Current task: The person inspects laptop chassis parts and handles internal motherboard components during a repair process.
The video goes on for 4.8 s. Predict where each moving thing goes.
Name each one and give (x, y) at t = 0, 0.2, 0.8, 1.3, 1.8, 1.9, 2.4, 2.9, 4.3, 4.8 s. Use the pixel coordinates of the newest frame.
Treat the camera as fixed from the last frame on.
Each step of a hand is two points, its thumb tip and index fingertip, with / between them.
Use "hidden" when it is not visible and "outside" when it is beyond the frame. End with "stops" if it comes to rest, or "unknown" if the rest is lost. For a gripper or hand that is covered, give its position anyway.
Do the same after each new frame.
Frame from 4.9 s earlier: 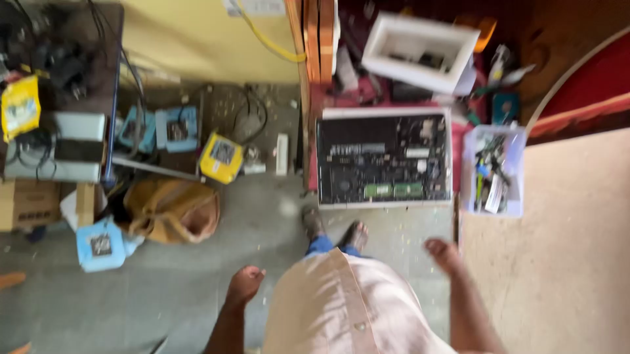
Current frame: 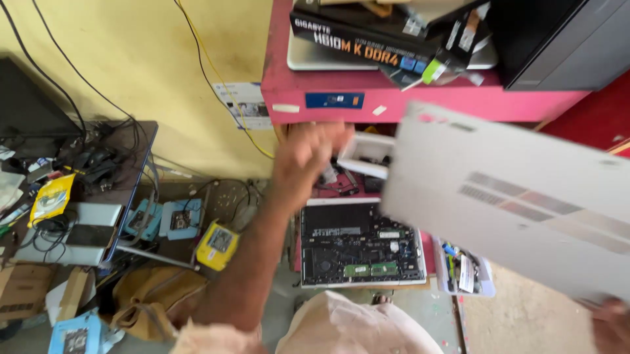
silver laptop bottom cover: (517, 202) (428, 225) (287, 237) (305, 206) (304, 203) (303, 203) (304, 197) (184, 254) (312, 197) (311, 198)
left hand: (322, 149)/(337, 124) (289, 234)/(297, 206) (231, 260)/(222, 250) (256, 225)/(244, 215) (255, 219)/(242, 209) (254, 219)/(241, 209) (251, 211)/(240, 198) (141, 284)/(132, 238) (264, 211)/(254, 196) (261, 210)/(251, 199)
right hand: (560, 282)/(585, 237) (486, 280)/(494, 258) (339, 261)/(355, 232) (347, 222)/(368, 199) (344, 221)/(365, 199) (351, 219)/(366, 199) (365, 219)/(366, 211) (338, 221)/(343, 195) (358, 208)/(369, 192) (353, 210)/(367, 191)

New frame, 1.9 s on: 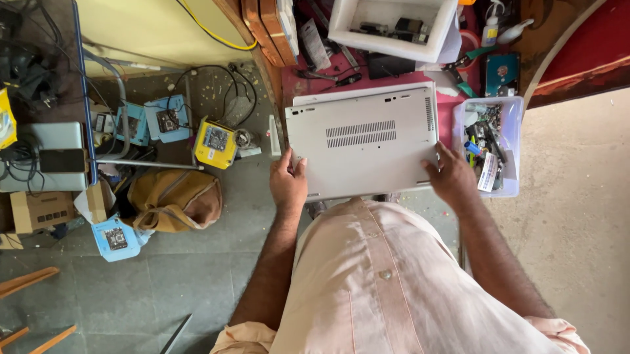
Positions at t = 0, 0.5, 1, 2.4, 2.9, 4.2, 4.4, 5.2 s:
silver laptop bottom cover: (362, 144) (365, 139) (228, 223) (374, 137) (372, 137) (138, 209) (142, 207) (267, 153)
left hand: (305, 161)/(290, 149) (302, 154)/(289, 138) (185, 256)/(166, 207) (316, 152)/(304, 135) (313, 150)/(301, 136) (151, 261)/(167, 247) (152, 259)/(167, 244) (195, 183)/(201, 182)
right hand: (421, 165)/(443, 141) (440, 168)/(442, 157) (418, 185)/(432, 151) (431, 153)/(448, 131) (424, 154)/(445, 130) (373, 190)/(383, 161) (365, 189)/(372, 160) (383, 160)/(388, 137)

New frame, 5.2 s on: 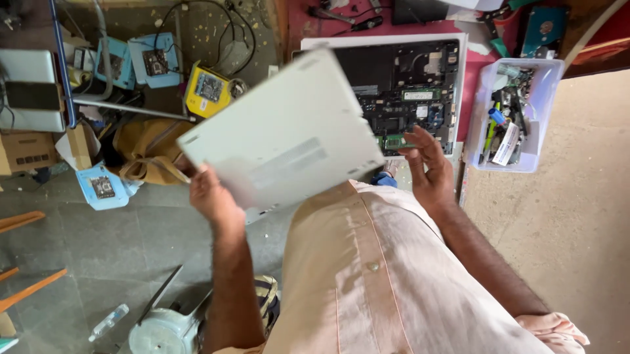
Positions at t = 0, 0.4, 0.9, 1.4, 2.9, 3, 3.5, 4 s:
silver laptop bottom cover: (281, 138) (357, 128) (377, 116) (380, 119) (392, 127) (398, 125) (429, 115) (432, 107)
silver laptop with black internals: (386, 98) (386, 98) (386, 98) (386, 98) (401, 114) (409, 107) (447, 84) (465, 67)
left hand: (204, 167)/(211, 166) (286, 127)/(288, 132) (315, 118)/(301, 111) (320, 116)/(302, 109) (329, 128)/(323, 123) (329, 131)/(320, 120) (337, 118)/(327, 102) (346, 111)/(336, 90)
right hand: (408, 154)/(416, 129) (420, 145)/(446, 116) (431, 137)/(459, 105) (431, 140)/(458, 107) (461, 109)/(470, 105) (478, 108)/(480, 103) (510, 113)/(523, 96) (508, 110)/(526, 88)

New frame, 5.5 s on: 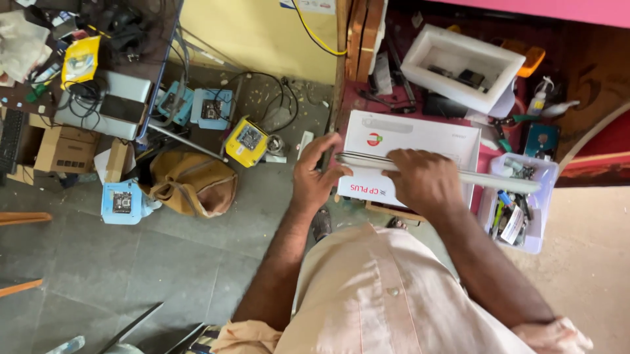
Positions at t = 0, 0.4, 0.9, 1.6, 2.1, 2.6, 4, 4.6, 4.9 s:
silver laptop bottom cover: (438, 178) (466, 184) (442, 180) (450, 182) (457, 187) (464, 189) (393, 204) (396, 201) (396, 199)
silver laptop with black internals: (438, 173) (469, 177) (446, 172) (453, 176) (461, 181) (468, 184) (396, 194) stops
left hand: (350, 168)/(335, 138) (362, 179)/(364, 147) (383, 174)/(385, 151) (392, 174)/(393, 153) (393, 177)/(398, 156) (398, 178)/(405, 161) (438, 212)/(437, 194) (444, 204)/(443, 187) (443, 202)/(447, 187)
right hand: (388, 172)/(395, 158) (488, 189)/(496, 180) (470, 196)/(480, 179) (409, 182)/(425, 159) (398, 181)/(410, 156) (396, 172)/(407, 156) (495, 203)/(493, 193) (475, 201)/(477, 184) (473, 205)/(474, 185)

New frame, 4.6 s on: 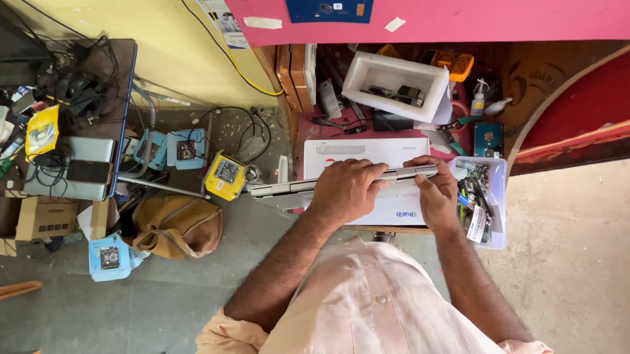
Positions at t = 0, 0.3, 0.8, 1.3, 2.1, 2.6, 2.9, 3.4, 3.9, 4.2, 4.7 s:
left hand: (385, 186)/(383, 169) (383, 184)/(386, 168) (385, 187)/(390, 169) (382, 183)/(387, 169) (371, 178)/(380, 164) (379, 180)/(387, 165) (378, 180)/(384, 167) (377, 183)/(383, 173) (373, 181)/(378, 173) (375, 182)/(369, 173) (285, 188)/(279, 175)
right hand: (418, 177)/(418, 161) (418, 181)/(416, 161) (417, 183)/(421, 165) (414, 179)/(421, 162) (415, 171)/(413, 157) (420, 175)/(417, 160) (419, 172)/(416, 160) (413, 178)/(410, 162) (411, 181)/(406, 162) (396, 180)/(397, 163) (393, 177)/(394, 159)

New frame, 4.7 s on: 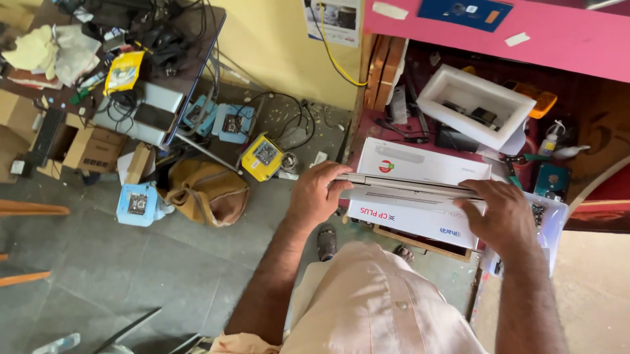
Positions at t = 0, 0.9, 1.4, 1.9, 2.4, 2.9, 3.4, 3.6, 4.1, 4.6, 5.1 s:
silver laptop bottom cover: (408, 194) (418, 191) (420, 192) (422, 193) (424, 193) (424, 192) (426, 187) (419, 188) (427, 196) (429, 204) (454, 207)
silver laptop with black internals: (408, 186) (419, 184) (422, 184) (424, 186) (426, 185) (426, 186) (430, 178) (423, 181) (432, 181) (433, 190) (457, 203)
left hand: (351, 184)/(348, 170) (341, 179)/(344, 162) (345, 180)/(351, 165) (347, 180)/(348, 160) (348, 179)/(347, 158) (349, 177)/(348, 157) (349, 183)/(346, 168) (351, 185)/(348, 168) (378, 184)/(380, 165) (379, 187)/(380, 170) (405, 201)/(404, 183)
right hand: (455, 201)/(461, 184) (388, 185)/(394, 172) (374, 189)/(387, 172) (371, 184)/(386, 172) (374, 181)/(388, 169) (373, 182)/(387, 169) (379, 184)/(392, 165) (419, 182)/(430, 164) (470, 204)/(478, 187) (471, 203)/(488, 187) (423, 206)/(434, 188)

